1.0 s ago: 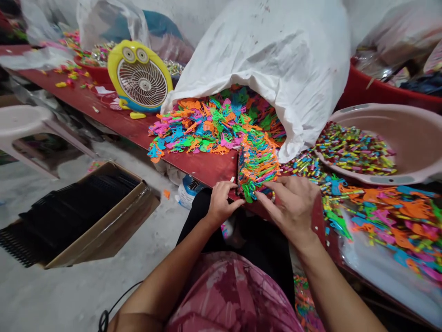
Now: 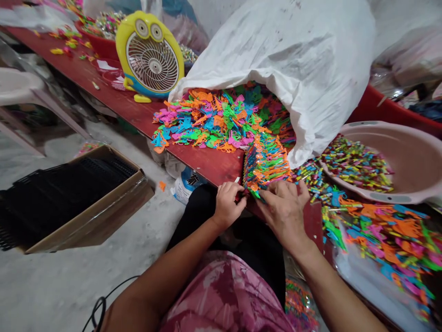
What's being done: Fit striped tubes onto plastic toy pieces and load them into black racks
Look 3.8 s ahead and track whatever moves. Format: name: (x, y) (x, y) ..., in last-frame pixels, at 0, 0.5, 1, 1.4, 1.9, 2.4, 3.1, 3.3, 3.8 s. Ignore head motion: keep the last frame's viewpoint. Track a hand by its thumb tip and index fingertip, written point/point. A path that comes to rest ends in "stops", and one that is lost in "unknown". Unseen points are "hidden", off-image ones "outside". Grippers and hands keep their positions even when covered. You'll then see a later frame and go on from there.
pink and green toy pieces with striped tubes: hidden hidden hidden hidden hidden hidden hidden (297, 188) (274, 186)
left hand: (245, 196)/(245, 192) (246, 194)/(247, 192) (250, 191)/(249, 190) (248, 192)/(249, 190) (251, 193)/(250, 187) (258, 196)/(252, 185) (258, 193)/(249, 184) (257, 195)/(248, 183) (254, 200)/(247, 189)
right hand: (259, 196)/(260, 198) (263, 194)/(260, 190) (266, 189)/(265, 193) (264, 191)/(264, 192) (264, 197)/(261, 191) (279, 203)/(272, 192) (275, 204)/(269, 192) (303, 208)/(302, 194) (282, 194)/(281, 195)

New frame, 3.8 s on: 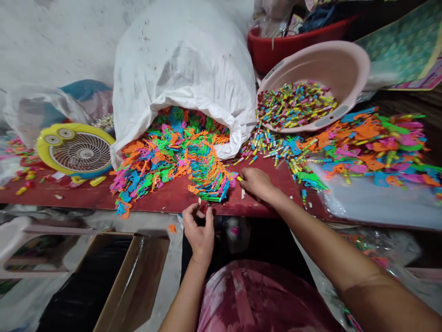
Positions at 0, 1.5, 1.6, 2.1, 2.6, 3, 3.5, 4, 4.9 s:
pink and green toy pieces with striped tubes: (233, 178) (236, 196) (237, 195) (227, 199) (235, 188) (235, 190) (237, 188) (237, 192) hidden
left hand: (209, 209)/(199, 204) (209, 214)/(209, 212) (208, 214)/(208, 211) (209, 212)/(208, 203) (183, 205)/(186, 200) (184, 210)/(187, 206) (197, 209)/(199, 205) (207, 209)/(205, 205) (223, 198)/(223, 198)
right hand: (242, 180)/(243, 181) (234, 199)/(230, 198) (233, 199)/(229, 198) (226, 202)/(226, 202) (230, 200)/(230, 203) (229, 200)/(227, 200) (230, 198)/(232, 202) (230, 200)/(229, 200) (229, 199)/(228, 204)

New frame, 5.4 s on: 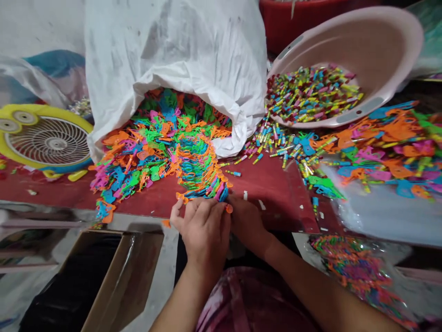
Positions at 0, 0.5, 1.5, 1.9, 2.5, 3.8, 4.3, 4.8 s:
black rack filled with colorful toy pieces: (200, 172) (200, 172) (199, 168) (201, 176) (206, 177) (228, 176) (234, 182) (207, 181)
left hand: (227, 209)/(229, 209) (225, 215)/(226, 209) (234, 209)/(227, 202) (176, 214)/(176, 204) (192, 207)/(193, 192) unknown
right hand: (224, 206)/(221, 207) (225, 206)/(225, 209) (222, 203)/(220, 200) (222, 204)/(224, 203) (231, 211)/(228, 201) (249, 229)/(263, 208) (249, 230)/(264, 208) (241, 225)/(255, 201)

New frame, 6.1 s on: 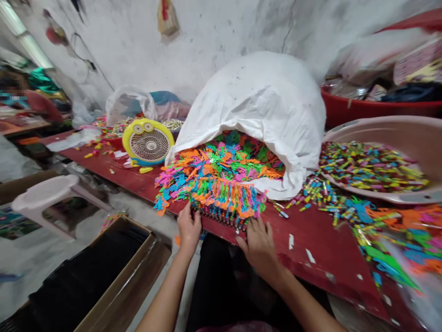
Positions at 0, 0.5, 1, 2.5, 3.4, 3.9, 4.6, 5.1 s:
black rack filled with colorful toy pieces: (227, 203) (218, 196) (209, 190) stops
empty black plastic rack: hidden hidden hidden hidden (229, 261) (284, 244) (270, 244) (271, 245)
right hand: (242, 235)/(246, 222) (243, 239)/(243, 217) (299, 250)/(285, 233) (227, 224)/(232, 212) (265, 252)/(259, 237) (322, 246)/(318, 234) (319, 262)/(300, 251) (317, 263)/(298, 250)

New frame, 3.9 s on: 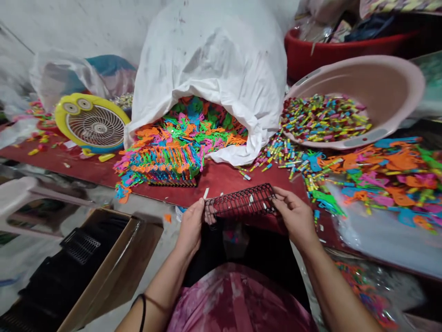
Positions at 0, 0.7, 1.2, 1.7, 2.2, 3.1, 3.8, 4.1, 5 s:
empty black plastic rack: (240, 203) (229, 205) (230, 206) (237, 201) (270, 186) (240, 192) (247, 198) (248, 198) (252, 194)
green plastic toy piece: (326, 201) (326, 201) (326, 201) (326, 201) (326, 201) (326, 201) (324, 200) (322, 193) (212, 176)
left hand: (205, 199)/(213, 206) (196, 217)/(206, 202) (199, 218)/(205, 204) (202, 202)/(198, 193) (250, 227)/(256, 212) (231, 200)/(225, 186) (232, 202)/(231, 191) (227, 200)/(228, 188) (216, 186)/(214, 185)
right hand: (272, 198)/(272, 188) (269, 211)/(254, 206) (267, 213)/(253, 206) (267, 194)/(264, 183) (301, 187)/(303, 182) (342, 196)/(336, 195) (329, 195)/(316, 190) (324, 183)/(320, 179) (235, 193)/(229, 189)

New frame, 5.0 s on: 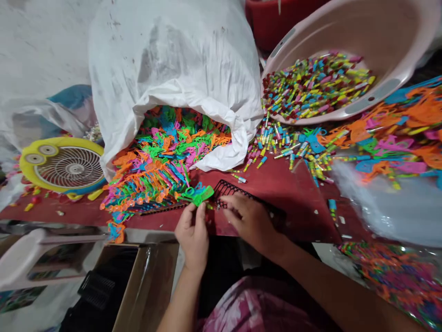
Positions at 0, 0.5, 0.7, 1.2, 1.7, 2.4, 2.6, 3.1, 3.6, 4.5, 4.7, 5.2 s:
empty black plastic rack: (249, 203) (241, 203) (243, 202) (244, 205) (253, 210) (253, 210) (253, 210) (250, 207) (249, 210) (238, 201) (246, 209) (233, 215)
green plastic toy piece: (198, 195) (202, 186) (206, 185) (208, 185) (210, 185) stops
orange and pink toy pieces with striped tubes: hidden hidden hidden hidden hidden (348, 135) (344, 132) (337, 142) (338, 142) (256, 205) (246, 168) (243, 169)
left hand: (205, 206)/(203, 203) (207, 196)/(205, 195) (208, 195)/(206, 195) (212, 196)/(210, 194) (221, 200)/(214, 199) (218, 210)/(206, 199) (225, 217)/(218, 209) (254, 220)/(255, 208) (260, 234)/(260, 214) (247, 211)/(252, 196) (247, 214)/(242, 200) (231, 223)/(240, 210)
right hand: (228, 208)/(220, 204) (250, 218)/(239, 210) (249, 217)/(239, 209) (252, 221)/(242, 210) (374, 154)/(365, 154) (363, 135)/(364, 137) (340, 144)/(352, 137) (351, 148)/(351, 141) (333, 150)/(339, 153) (250, 207)/(247, 205) (238, 180)/(243, 185) (241, 175)/(246, 180)

